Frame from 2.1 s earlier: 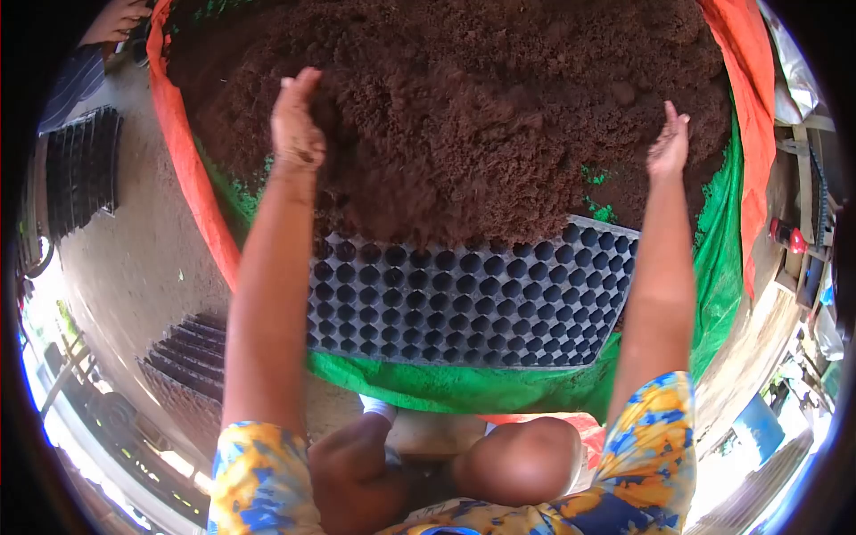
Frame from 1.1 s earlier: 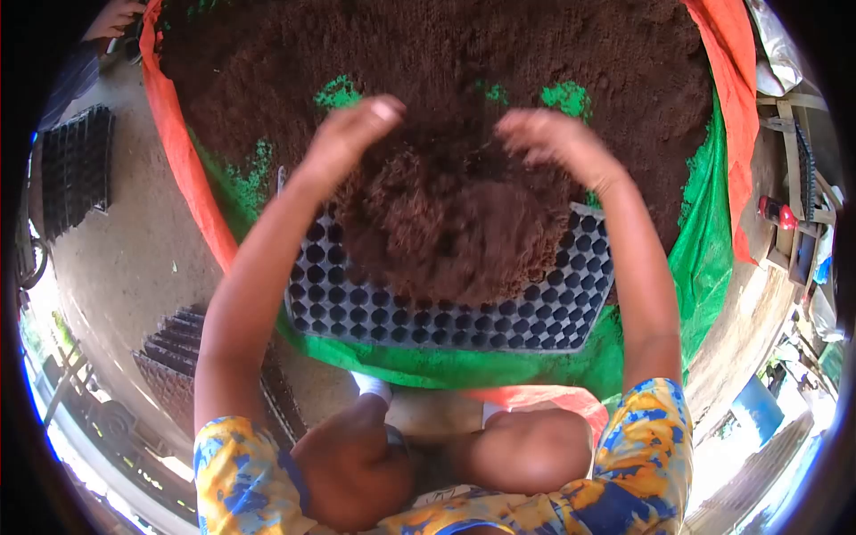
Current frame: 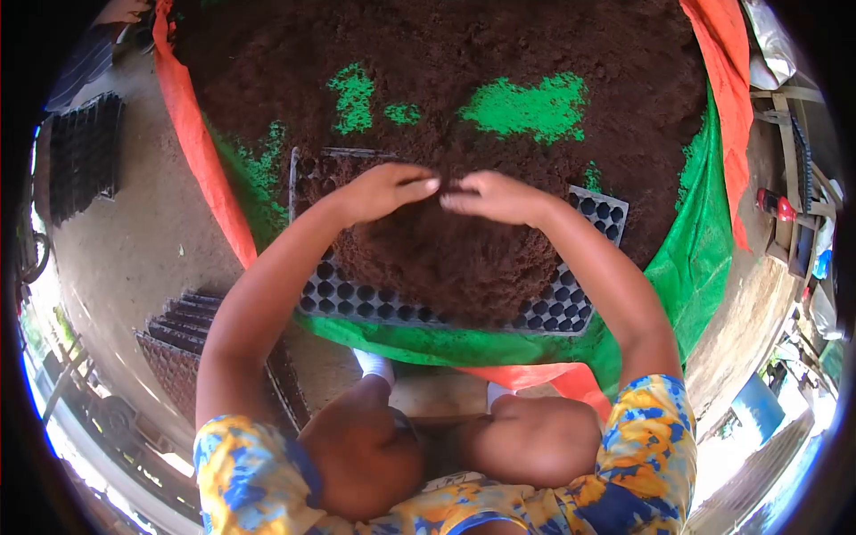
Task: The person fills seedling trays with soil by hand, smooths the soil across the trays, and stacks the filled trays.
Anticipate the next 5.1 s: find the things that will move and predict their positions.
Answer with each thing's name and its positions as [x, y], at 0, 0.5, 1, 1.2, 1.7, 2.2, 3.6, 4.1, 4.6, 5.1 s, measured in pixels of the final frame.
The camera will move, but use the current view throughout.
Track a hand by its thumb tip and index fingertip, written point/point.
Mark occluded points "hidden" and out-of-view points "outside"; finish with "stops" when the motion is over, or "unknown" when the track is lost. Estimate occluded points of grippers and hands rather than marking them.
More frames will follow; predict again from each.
black plastic seedling tray: [452, 245] [440, 234] [484, 146] [485, 146] [485, 146] [485, 146] [485, 146] [480, 142] [474, 168] [478, 170]
left hand: [435, 187]/[429, 176] [297, 226]/[296, 227] [334, 137]/[332, 137] [286, 144]/[286, 138] [260, 177]/[262, 162] [273, 196]/[273, 180] [295, 193]/[299, 183] [338, 202]/[337, 204] [318, 229]/[318, 228] [296, 217]/[296, 210]
right hand: [449, 204]/[452, 203] [566, 191]/[568, 176] [531, 68]/[523, 60] [426, 52]/[435, 40] [492, 191]/[488, 145] [382, 208]/[379, 162] [312, 123]/[312, 73] [453, 46]/[498, 37] [530, 99]/[552, 87] [399, 214]/[405, 160]

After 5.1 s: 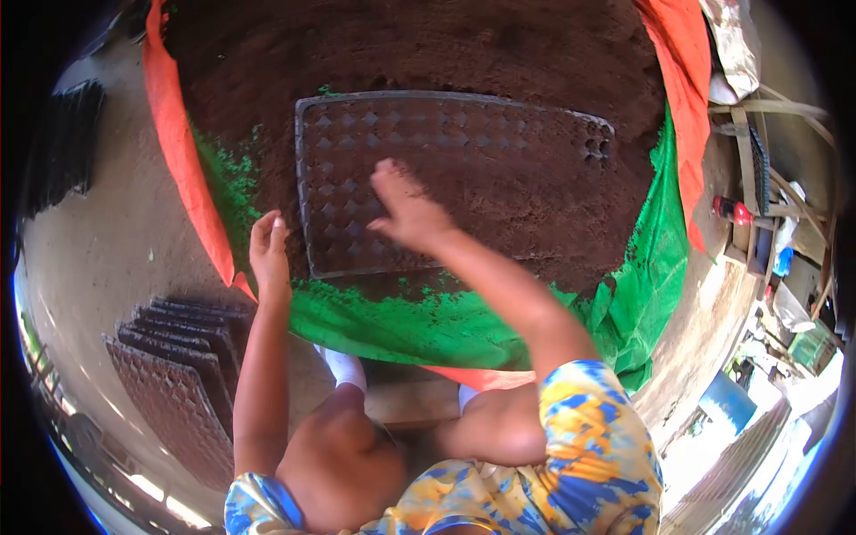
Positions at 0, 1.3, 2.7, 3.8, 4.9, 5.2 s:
black plastic seedling tray: [452, 181] [445, 180] [429, 190] [398, 189] [366, 183] [374, 179]
left hand: [277, 220]/[276, 213] [286, 243]/[280, 250] [240, 247]/[237, 250] [220, 251]/[217, 256] [240, 249]/[236, 254] [241, 248]/[236, 254]
right hand: [376, 221]/[384, 169] [522, 131]/[560, 114] [405, 287]/[412, 238] [464, 137]/[499, 107] [254, 230]/[253, 173] [263, 200]/[277, 140]

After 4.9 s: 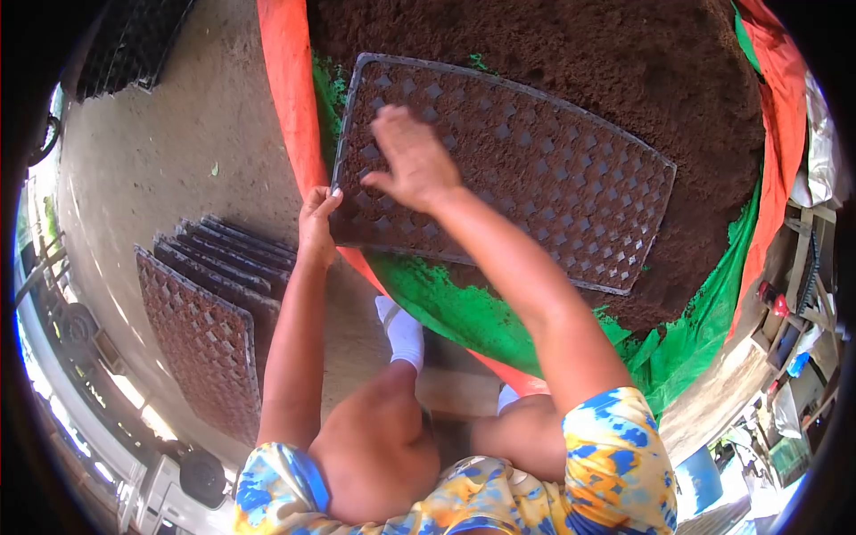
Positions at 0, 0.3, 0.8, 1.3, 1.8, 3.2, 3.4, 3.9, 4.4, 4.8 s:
black plastic seedling tray: [506, 171] [511, 169] [516, 180] [518, 181] [510, 183] [179, 439] [210, 413] [217, 378] stops
left hand: [339, 193]/[332, 197] [340, 192]/[332, 198] [338, 192]/[333, 196] [340, 191]/[335, 194] [334, 189]/[331, 186] [204, 484]/[207, 482] [236, 468]/[240, 467] [185, 422]/[182, 421] [671, 474]/[692, 445] [614, 361]/[618, 310]
right hand: [368, 179]/[384, 117] [395, 151]/[431, 93] [605, 170]/[630, 164] [628, 221]/[662, 212] [633, 263]/[664, 254] [108, 394]/[102, 368] [166, 335]/[164, 316] [595, 210]/[624, 135] [651, 347]/[674, 316] [647, 330]/[665, 305]

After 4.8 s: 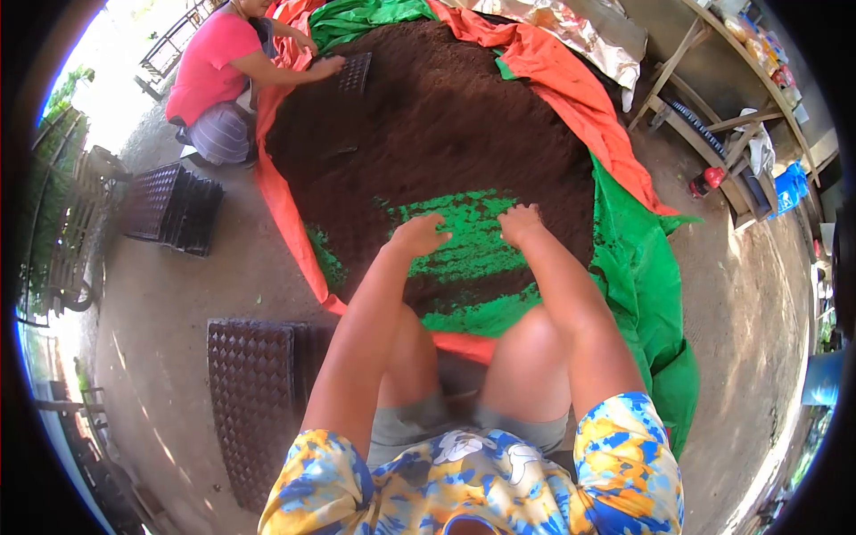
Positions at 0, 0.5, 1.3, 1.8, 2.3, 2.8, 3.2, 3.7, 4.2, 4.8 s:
right hand: [503, 237]/[505, 220] [470, 230]/[472, 215] [467, 229]/[468, 214] unknown

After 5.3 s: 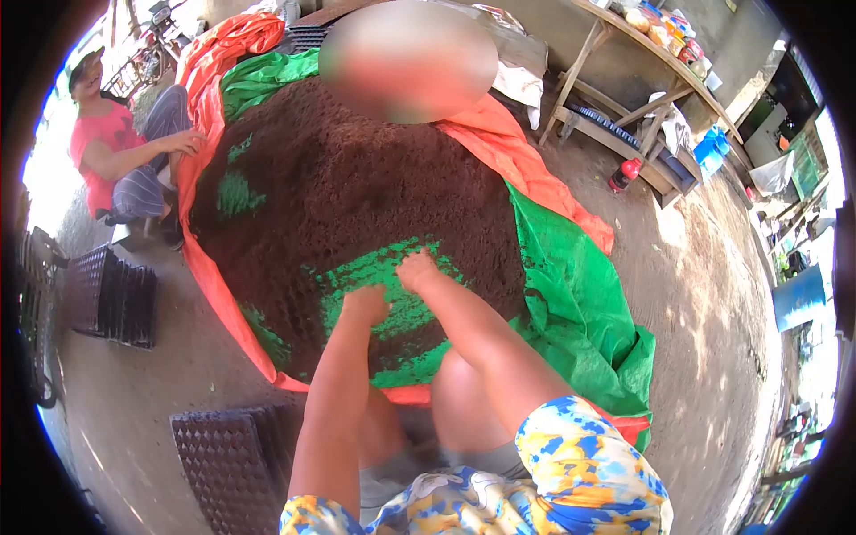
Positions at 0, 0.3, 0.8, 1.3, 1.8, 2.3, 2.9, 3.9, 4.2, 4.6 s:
left hand: [390, 307]/[379, 292] [382, 309]/[375, 291] [384, 309]/[376, 292] [387, 314]/[374, 306] [373, 310]/[364, 293] [385, 314]/[375, 302] [381, 313]/[369, 300] [343, 296]/[324, 280] [366, 294]/[351, 277] [368, 303]/[356, 288]
right hand: [407, 282]/[397, 267] [371, 258]/[348, 234] [406, 282]/[405, 275] [343, 234]/[341, 189] [423, 277]/[417, 263] [407, 287]/[402, 270] [408, 288]/[401, 269] [407, 290]/[396, 270] [399, 287]/[389, 267] [400, 287]/[393, 267]

